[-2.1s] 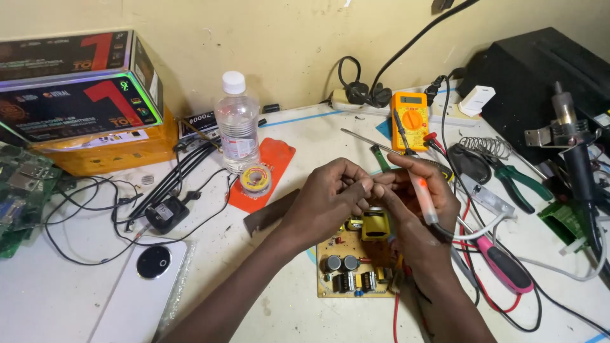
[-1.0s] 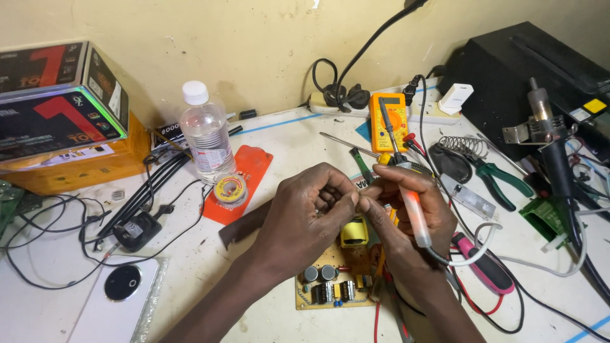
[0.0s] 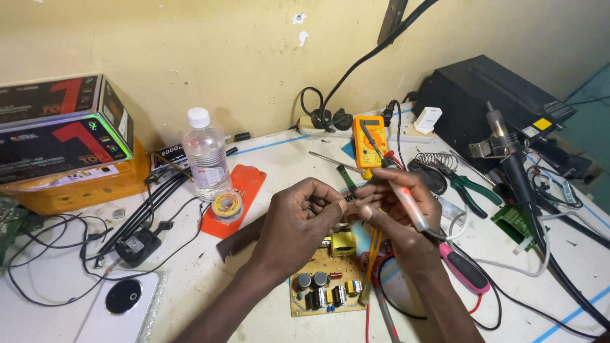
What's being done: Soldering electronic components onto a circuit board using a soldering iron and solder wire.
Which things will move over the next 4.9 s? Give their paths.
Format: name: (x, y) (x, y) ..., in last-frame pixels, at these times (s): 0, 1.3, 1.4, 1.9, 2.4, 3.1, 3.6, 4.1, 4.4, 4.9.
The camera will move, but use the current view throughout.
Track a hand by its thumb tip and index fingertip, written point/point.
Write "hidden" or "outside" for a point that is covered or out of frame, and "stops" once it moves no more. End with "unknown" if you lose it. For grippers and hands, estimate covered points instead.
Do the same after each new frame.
soldering iron with translucent handle: (401, 191) (391, 198) (388, 199) (459, 169) (541, 182) (477, 165) stops
green and tan circuit board: (328, 260) (328, 260) (328, 260) (328, 260) (328, 260) (328, 260) (328, 260) (328, 260) (323, 254) (323, 246)
left hand: (343, 207)/(341, 206) (346, 205)/(343, 210) (345, 206)/(341, 212) (332, 202)/(333, 205) (340, 198)/(338, 203) (338, 196)/(337, 201) (337, 214)/(342, 215) (301, 229)/(285, 228) (307, 244)/(283, 245) (310, 227)/(292, 225)
right hand: (360, 208)/(372, 170) (353, 209)/(363, 185) (351, 210)/(361, 186) (466, 165)/(463, 158) (572, 175)/(560, 188) (421, 181)/(422, 190) (349, 217)/(352, 201) (353, 219)/(357, 222) (351, 229)/(354, 231) (350, 226)/(351, 223)

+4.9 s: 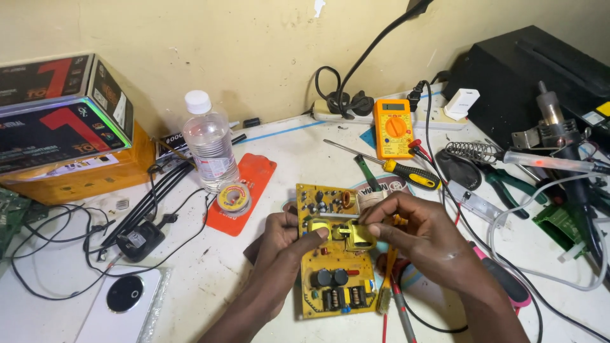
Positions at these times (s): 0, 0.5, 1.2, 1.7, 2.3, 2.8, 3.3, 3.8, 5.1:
green and tan circuit board: (336, 250) (326, 217) (325, 217) (325, 217) (319, 210) (319, 209) (317, 205) (270, 216) (271, 209)
left hand: (322, 228)/(303, 223) (312, 217)/(313, 190) (310, 216)/(314, 195) (304, 213)/(308, 197) (293, 212)/(292, 191) (292, 213)/(287, 192) (297, 212)/(279, 187) (271, 221)/(295, 178) (254, 223)/(315, 200)
right hand: (368, 228)/(369, 225) (372, 218)/(375, 211) (374, 219)/(372, 215) (372, 226)/(368, 225) (373, 223)/(367, 223) (375, 219)/(367, 221) (364, 212)/(362, 210) (310, 280)/(316, 290) (361, 211)/(364, 208)

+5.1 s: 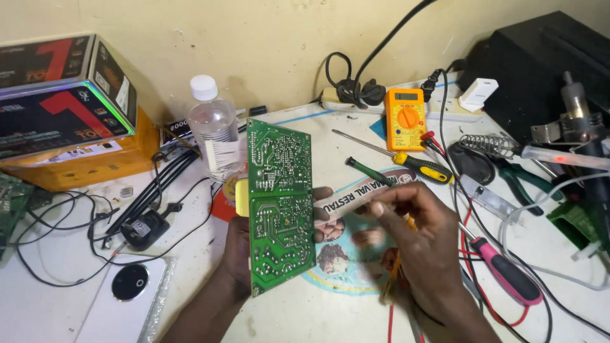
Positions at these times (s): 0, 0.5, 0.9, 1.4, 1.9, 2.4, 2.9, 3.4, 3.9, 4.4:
soldering iron with translucent handle: (541, 154) (541, 154) (543, 158) (563, 116) (411, 221) (386, 233) (396, 236) (394, 237) (395, 238) (394, 229)
green and tan circuit board: (281, 202) (294, 210) (301, 209) (291, 204) (290, 197) (297, 201) stops
left hand: (262, 217)/(325, 193) (295, 216)/(328, 196) (291, 219)/(295, 209) (255, 186)/(323, 200) (270, 224)/(309, 193) (247, 174)/(266, 163) (232, 172)/(286, 157) stops
right hand: (374, 206)/(377, 203) (438, 175)/(441, 172) (565, 156)/(573, 158) (599, 200)/(583, 184) (399, 217)/(403, 210) (373, 237)/(381, 221) (379, 238)/(388, 223) (377, 239)/(387, 224) (377, 239)/(388, 226) (379, 234)/(390, 220)

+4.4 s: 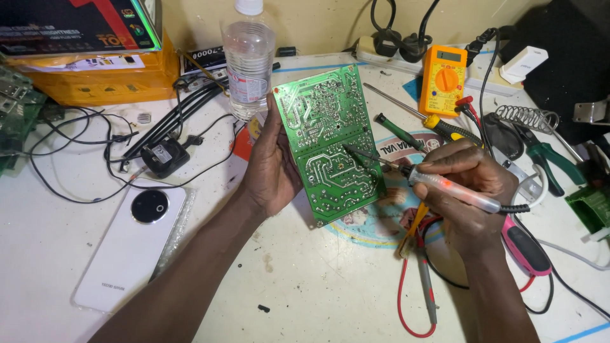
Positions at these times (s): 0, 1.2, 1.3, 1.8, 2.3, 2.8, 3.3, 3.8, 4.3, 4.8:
soldering iron with translucent handle: (432, 182) (430, 184) (433, 186) (605, 155) (487, 153) (486, 155) (477, 159) (467, 160) (440, 168) (447, 169)
green and tan circuit board: (329, 145) (328, 145) (331, 149) (335, 170) (343, 176) stops
solder wire spool with yellow label: (255, 126) (255, 126) (255, 126) (255, 126) (255, 126) (266, 125) (259, 118) (284, 128) (309, 162) (318, 173)
left hand: (272, 100)/(321, 94) (271, 101)/(321, 92) (272, 100)/(330, 95) (325, 127)/(288, 166) (333, 145)/(290, 173) (255, 144)/(251, 118) (273, 126)/(249, 94) (308, 130)/(300, 119) (326, 177)/(326, 142) (326, 189)/(333, 158)
right hand: (416, 185)/(430, 171) (410, 187)/(427, 173) (411, 190)/(427, 175) outside (494, 140)/(484, 146) (492, 141)/(482, 141) (477, 144)/(460, 144) (455, 152)/(451, 153) (433, 175)/(435, 157) (447, 164)/(444, 158)

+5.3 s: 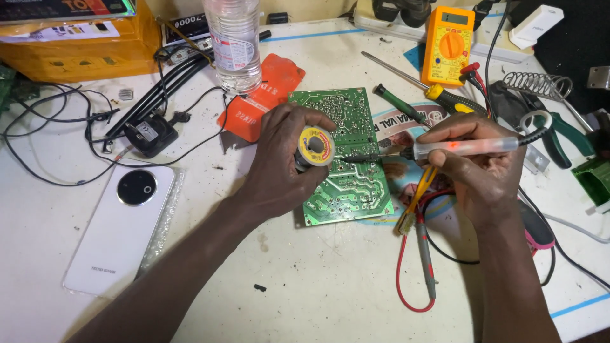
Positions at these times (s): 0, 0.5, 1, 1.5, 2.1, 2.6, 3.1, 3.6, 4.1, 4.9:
soldering iron with translucent handle: (437, 150) (433, 151) (433, 149) (433, 148) (450, 142) (457, 123) (399, 129) (453, 145) (441, 153) (430, 157)
solder wire spool with yellow label: (315, 148) (315, 148) (307, 142) (307, 142) (307, 142) (305, 138) (304, 136) (308, 143) stops
left hand: (321, 164)/(330, 133) (320, 168)/(331, 134) (320, 164)/(324, 128) (318, 164)/(324, 128) (319, 163)/(325, 127) (319, 159)/(320, 121) (312, 159)/(319, 120) (321, 164)/(324, 130) stops
right hand: (432, 153)/(430, 138) (429, 156)/(428, 140) (428, 154)/(426, 139) (428, 152)/(426, 138) (451, 139)/(448, 135) (438, 120)/(442, 103) (384, 134)/(386, 100) (449, 145)/(445, 134) (434, 150)/(432, 141) (420, 157)/(420, 146)

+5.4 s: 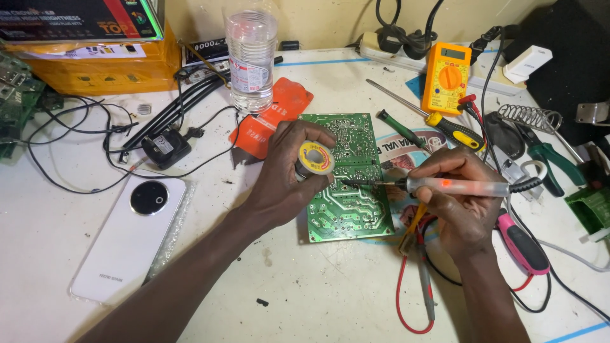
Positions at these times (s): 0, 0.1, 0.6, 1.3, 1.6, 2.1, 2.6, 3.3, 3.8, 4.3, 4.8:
soldering iron with translucent handle: (431, 186) (431, 186) (430, 187) (428, 188) (436, 184) (429, 186) (429, 188) (448, 179) (405, 156) (453, 146) (435, 155)
solder wire spool with yellow label: (315, 159) (314, 159) (314, 159) (314, 159) (315, 159) (314, 159) (314, 159) (314, 158) (314, 158) (291, 144) (274, 137)
left hand: (330, 180)/(330, 150) (328, 180)/(330, 150) (326, 181)/(330, 148) (326, 180)/(329, 149) (326, 180)/(330, 149) (325, 180)/(329, 148) (326, 179)/(328, 149) (327, 179)/(330, 148) (328, 179)/(330, 148) (310, 157)/(301, 128) (301, 142)/(288, 120)
right hand: (422, 189)/(422, 174) (422, 188)/(422, 174) (422, 188)/(418, 176) (421, 191)/(416, 176) (428, 184)/(429, 172) (424, 185)/(420, 175) (423, 187)/(421, 176) (446, 180)/(443, 169) (397, 164)/(394, 140) (454, 141)/(440, 138) (445, 145)/(431, 146)

